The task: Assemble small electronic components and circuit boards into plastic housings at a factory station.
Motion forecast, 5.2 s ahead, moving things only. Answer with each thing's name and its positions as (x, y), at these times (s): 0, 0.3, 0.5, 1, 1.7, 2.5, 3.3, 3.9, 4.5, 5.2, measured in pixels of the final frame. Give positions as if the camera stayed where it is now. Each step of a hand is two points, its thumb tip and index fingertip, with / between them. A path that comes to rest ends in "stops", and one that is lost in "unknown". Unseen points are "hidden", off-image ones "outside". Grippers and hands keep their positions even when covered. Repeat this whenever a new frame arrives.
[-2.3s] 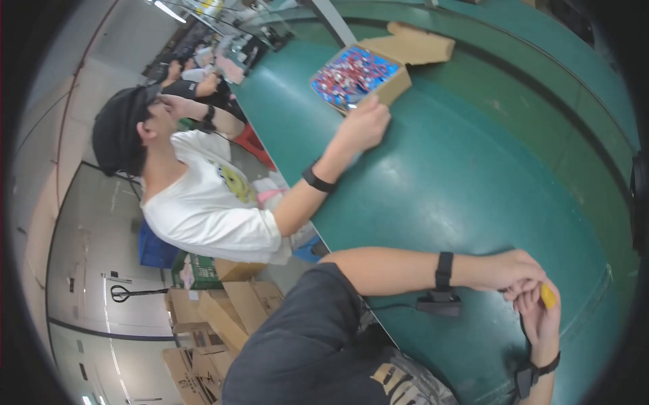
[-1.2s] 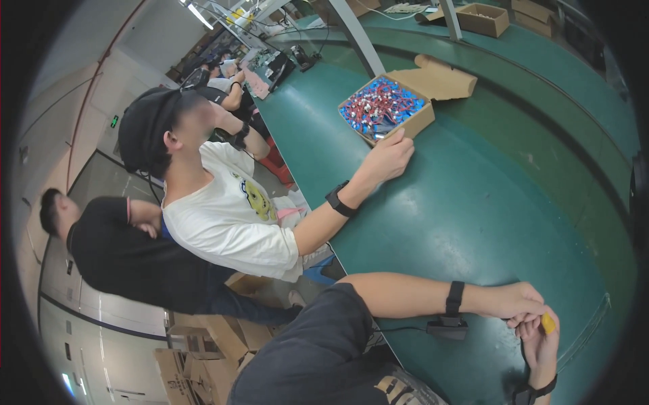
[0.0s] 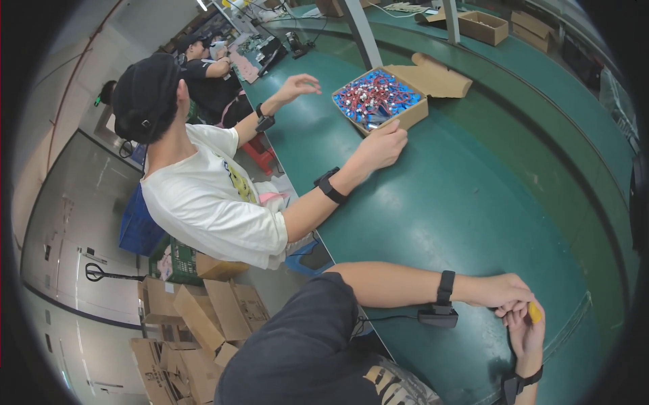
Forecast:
yellow-handled screwdriver: (534, 313) (534, 312) (535, 313) (533, 310) (535, 308) (517, 317) stops
left hand: (530, 295)/(514, 313) (530, 296)/(515, 313) (530, 295)/(513, 311) (529, 294)/(511, 308) (532, 292)/(514, 310) (510, 326)/(519, 314) stops
right hand: (538, 298)/(520, 309) (536, 299)/(521, 313) (537, 299)/(521, 312) (536, 296)/(519, 309) (536, 293)/(521, 307) (510, 304)/(506, 311) (504, 309)/(504, 311) stops

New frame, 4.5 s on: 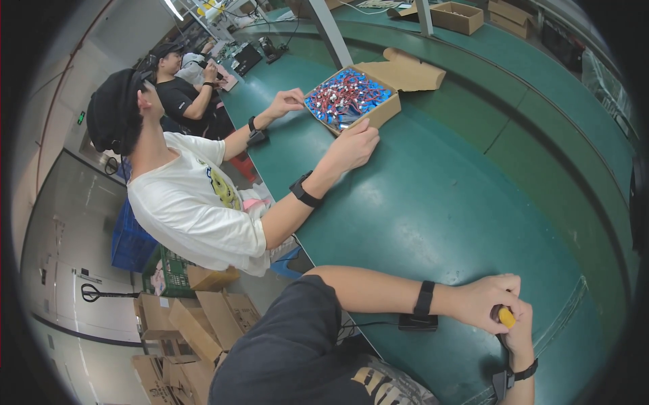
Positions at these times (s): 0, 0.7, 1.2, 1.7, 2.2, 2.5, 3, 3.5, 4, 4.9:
yellow-handled screwdriver: (506, 317) (505, 316) (502, 317) (503, 314) (505, 318) (506, 325) (505, 329) (506, 329) (504, 331) (503, 341)
left hand: (501, 328)/(511, 318) (500, 328)/(509, 319) (497, 329)/(509, 319) (498, 326)/(508, 314) (500, 327)/(508, 318) (499, 334)/(510, 325) (499, 338)/(512, 331) (499, 341)/(515, 331) (499, 340)/(514, 332) (498, 351)/(509, 343)
right hand: (498, 308)/(495, 311) (494, 308)/(493, 312) (491, 309)/(491, 310) (493, 307)/(491, 310) (495, 310)/(494, 316) (494, 315)/(495, 318) (493, 320)/(493, 320) (494, 320)/(494, 323) (492, 322)/(494, 324) (491, 326)/(494, 333)

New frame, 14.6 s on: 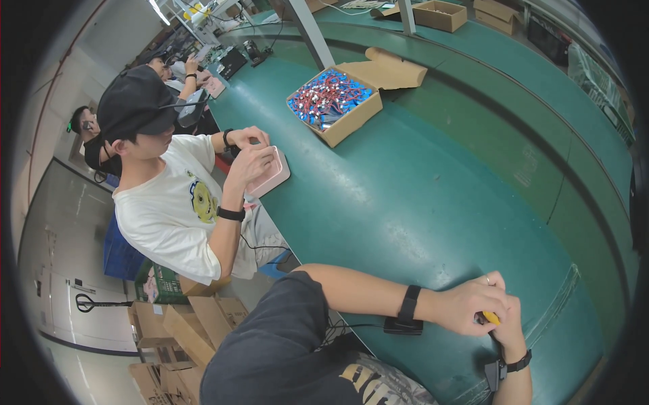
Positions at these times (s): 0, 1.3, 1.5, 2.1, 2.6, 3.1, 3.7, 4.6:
yellow-handled screwdriver: (491, 317) (490, 317) (491, 314) (494, 304) (491, 299) (492, 296) (488, 293) (489, 301)
left hand: (489, 324)/(494, 321) (488, 321)/(496, 319) (489, 317)/(499, 316) (490, 310)/(499, 302) (491, 306)/(497, 299) (491, 303)/(496, 294) (488, 300)/(492, 292) (491, 305)/(495, 302)
right hand: (480, 308)/(479, 310) (476, 306)/(480, 304) (478, 302)/(480, 302) (480, 293)/(479, 296) stops

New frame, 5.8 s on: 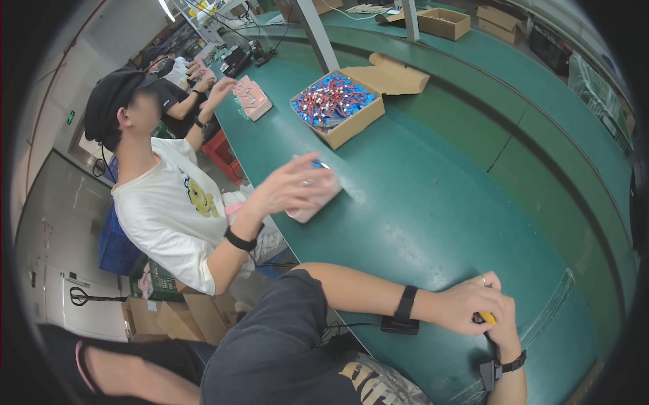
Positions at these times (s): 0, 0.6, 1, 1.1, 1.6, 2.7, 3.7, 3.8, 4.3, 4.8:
yellow-handled screwdriver: (488, 317) (493, 301) (490, 302) (486, 301) (485, 305) (466, 296) (484, 305) stops
pink plastic housing with speaker: (315, 195) (315, 195) (369, 219) (394, 240) (456, 295) (422, 278) (456, 300) (456, 299) (461, 295) (454, 313)
green circuit board with wires: hidden (339, 170) (352, 194) (389, 208) (476, 263) (466, 260) (476, 277) (478, 276) (487, 274) (473, 281)
left hand: (486, 324)/(492, 322) (380, 249)/(380, 225) (365, 258)/(369, 244) (381, 273)/(388, 261) (426, 307)/(438, 301) (444, 247)/(442, 248) (433, 292)/(456, 259) (438, 290)/(461, 255) (446, 284)/(469, 248) (442, 295)/(463, 268)
right hand: (475, 309)/(476, 308) (485, 290)/(488, 308) (481, 293)/(481, 308) (478, 292)/(477, 300) (475, 302)/(482, 276) (464, 292)/(467, 281) (483, 296)/(490, 289) (484, 295)/(491, 288) (491, 293)/(499, 289) (480, 298)/(488, 289)

